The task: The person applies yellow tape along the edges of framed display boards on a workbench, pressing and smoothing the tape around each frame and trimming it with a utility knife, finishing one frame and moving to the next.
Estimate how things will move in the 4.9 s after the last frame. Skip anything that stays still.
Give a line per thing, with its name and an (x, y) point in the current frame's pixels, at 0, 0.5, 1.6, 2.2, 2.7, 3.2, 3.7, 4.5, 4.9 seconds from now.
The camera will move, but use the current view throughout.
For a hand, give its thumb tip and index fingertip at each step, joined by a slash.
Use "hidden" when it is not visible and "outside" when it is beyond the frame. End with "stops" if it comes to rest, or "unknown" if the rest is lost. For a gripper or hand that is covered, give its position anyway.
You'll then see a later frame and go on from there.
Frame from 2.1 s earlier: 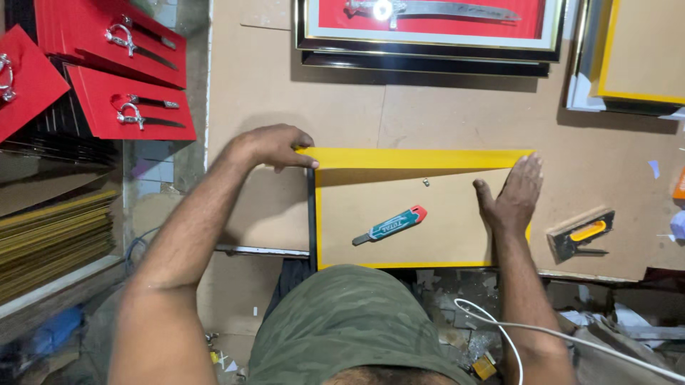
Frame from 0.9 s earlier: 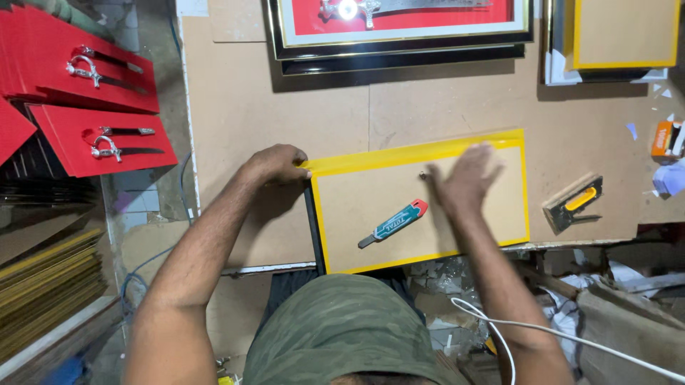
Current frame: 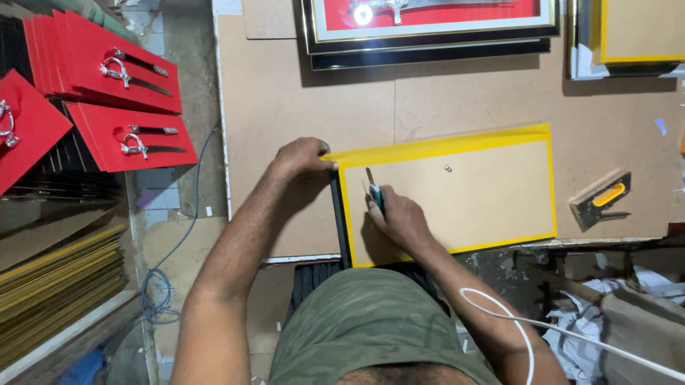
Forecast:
display frame with yellow-taped back: (444, 197) (444, 197) (446, 198) (455, 198) (463, 197) (482, 207) (482, 207) (518, 204) (514, 217)
teal and red utility knife: (376, 195) (344, 193) (387, 209) (387, 209) (387, 209) (387, 209) (451, 185) (581, 130) (581, 130)
metal staple gun with yellow grip: (599, 200) (599, 200) (599, 200) (599, 200) (599, 200) (611, 193) (606, 198) (638, 203) (638, 203)
left hand: (339, 169)/(329, 157) (338, 169)/(330, 159) (373, 172)/(372, 159) (374, 161)/(371, 156) (372, 158)/(368, 155) (379, 166)/(362, 144) (507, 222)/(497, 189) (531, 228)/(544, 205) (526, 239)/(545, 221)
right hand: (371, 204)/(379, 195) (340, 204)/(350, 194) (389, 178)/(382, 156) (518, 140)/(522, 134) (449, 149)/(449, 131) (605, 216)/(626, 201) (648, 229)/(665, 220) outside outside

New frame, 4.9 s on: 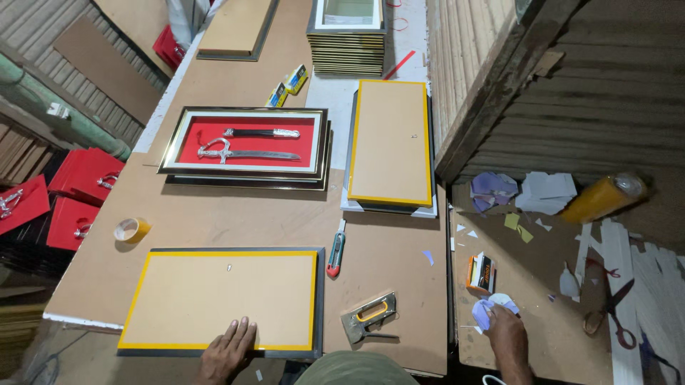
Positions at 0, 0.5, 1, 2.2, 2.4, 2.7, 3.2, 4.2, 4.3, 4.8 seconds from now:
display frame with yellow-taped back: (223, 301) (180, 261) (202, 238) (185, 244) (186, 247) (185, 248) (155, 252) (135, 279) (140, 290) (181, 303)
white paper corner protector: (502, 306) (436, 262) (319, 263) (282, 268) (282, 268) (284, 264) (279, 260) (267, 291) (269, 298) (287, 298)
left hand: (255, 334)/(259, 313) (210, 280)/(217, 256) (289, 276)/(288, 259) (271, 269)/(269, 249) (270, 269)/(267, 246) (270, 270)/(268, 254) (269, 271)/(269, 251) (143, 292)/(149, 263) (146, 318)/(152, 285) (237, 351)/(245, 296)
right hand: (487, 306)/(490, 302) (452, 271)/(455, 271) (331, 277)/(339, 270) (291, 279)/(301, 273) (293, 280)/(302, 272) (295, 280)/(304, 273) (291, 269)/(294, 260) (273, 296)/(277, 286) (276, 302)/(278, 292) (293, 305)/(286, 294)

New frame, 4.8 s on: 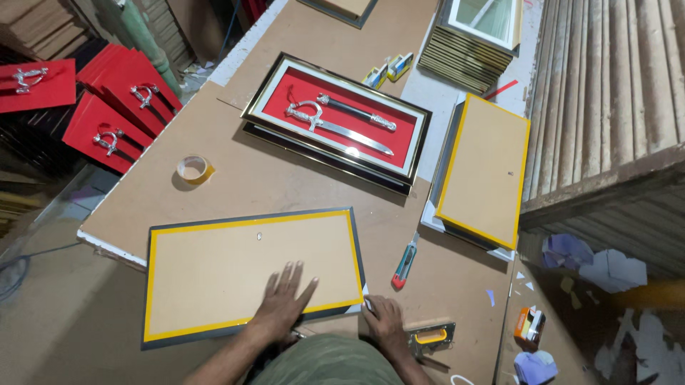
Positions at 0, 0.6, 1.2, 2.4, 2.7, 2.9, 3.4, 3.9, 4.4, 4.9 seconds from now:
display frame with yellow-taped back: (253, 276) (253, 269) (251, 266) (260, 275) (202, 300) (243, 301) (366, 303) (410, 362) (418, 369) (418, 352)
metal staple gun with yellow grip: (430, 339) (422, 337) (406, 341) (429, 334) stops
white paper corner protector: hidden hidden hidden hidden hidden hidden (560, 379) (539, 361) (459, 282) (463, 281)
left hand: (291, 340)/(309, 284) (359, 319)/(362, 303) (359, 320)/(361, 303) (166, 286)/(131, 276) (98, 334)/(72, 328) unknown
right hand: (365, 312)/(361, 300) (403, 354)/(420, 325) (406, 361)/(411, 339) (356, 324)/(356, 302) (359, 306)/(355, 283) (390, 311)/(396, 286) (537, 384)/(545, 383) (549, 365)/(550, 364) (453, 283)/(472, 267) (452, 282)/(490, 256)

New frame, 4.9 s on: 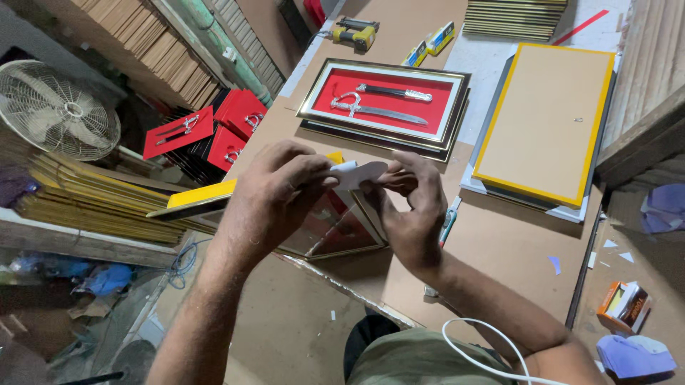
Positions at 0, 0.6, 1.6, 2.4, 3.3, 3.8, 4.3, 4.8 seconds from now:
display frame with yellow-taped back: (289, 209) (246, 284) (313, 247) (327, 257) (318, 247) (309, 219) (313, 207) (312, 203)
metal staple gun with yellow grip: (432, 293) (432, 293) (432, 293) (430, 303) (471, 293) stops
white paper corner protector: (356, 173) (353, 297) (417, 291) (423, 293) hidden hidden hidden hidden
left hand: (329, 184)/(323, 164) (303, 310)/(301, 257) (406, 298)/(401, 282) (409, 300)/(401, 287) (302, 267)/(275, 262) (324, 224)/(310, 221) (359, 233)/(348, 228) (393, 255)/(398, 241)
right hand: (374, 187)/(396, 157) (344, 316)/(358, 283) (411, 298)/(398, 287) (422, 309)/(445, 310) (391, 308)/(386, 286) (546, 303)/(562, 289) (605, 360)/(612, 353) (627, 352)/(625, 353)

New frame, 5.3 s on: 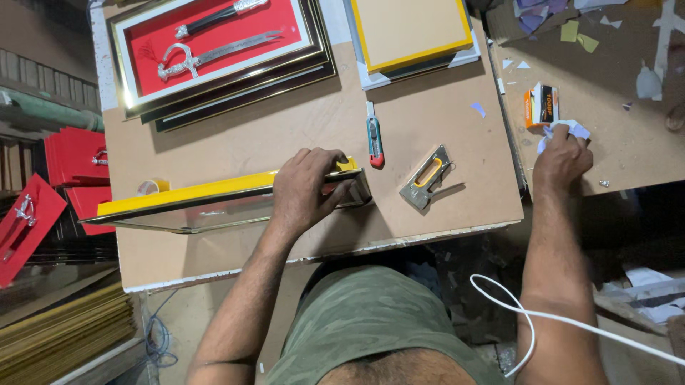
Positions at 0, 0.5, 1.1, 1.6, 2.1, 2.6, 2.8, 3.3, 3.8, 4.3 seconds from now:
display frame with yellow-taped back: (230, 200) (234, 192) (237, 192) (237, 190) (208, 217) (252, 232) (257, 226) (253, 227) stops
metal staple gun with yellow grip: (427, 179) (427, 179) (427, 179) (427, 179) (427, 179) (427, 179) (427, 179) (421, 174) (394, 212) (378, 214)
white paper corner protector: (567, 129) (409, 147) (353, 164) (358, 163) (343, 197) (347, 219) (353, 209) (359, 204) (362, 203) (356, 203)
left hand: (349, 184)/(345, 162) (346, 179)/(345, 153) (338, 171)/(334, 147) (337, 173)/(339, 155) (330, 214)/(328, 179) (278, 270)/(278, 242) (299, 251)/(299, 222) (365, 217)/(362, 200) stops
right hand: (556, 130)/(558, 128) (425, 163)/(436, 156) (365, 175)/(375, 169) (367, 172)/(381, 163) (348, 207)/(360, 189) (367, 217)/(361, 211) (370, 211)/(364, 207) (398, 223)/(393, 189) (386, 222)/(401, 215) (363, 221)/(384, 218)

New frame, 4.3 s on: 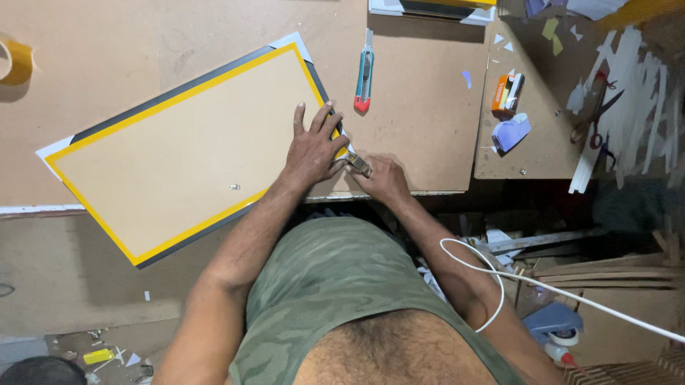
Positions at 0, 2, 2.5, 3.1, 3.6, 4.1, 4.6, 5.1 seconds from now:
display frame with yellow-taped back: (198, 152) (336, 186) (460, 229) (427, 196) (405, 384) (300, 222) (251, 155) (244, 147)
metal staple gun with yellow grip: (359, 165) (439, 146) (439, 146) (439, 146) (439, 146) (439, 146) (439, 146) (424, 145)
white paper corner protector: (348, 150) outside stops
white paper corner protector: hidden hidden (528, 8) (527, 49) (508, 277) (408, 229) (362, 158) (365, 155)
left hand: (343, 164)/(345, 143) (452, 74)/outside (531, 114)/outside (481, 92)/(543, 18) (475, 291)/(500, 276) (344, 264)/(346, 230) (358, 191)/(352, 150) (369, 169)/(357, 156)
right hand: (344, 169)/(364, 170) (519, 12)/(524, 13) (487, 42)/(516, 10) (495, 68)/(584, 19) (523, 316)/(531, 244) (417, 218)/(423, 214) (379, 172)/(373, 165) (414, 167)/(417, 133)

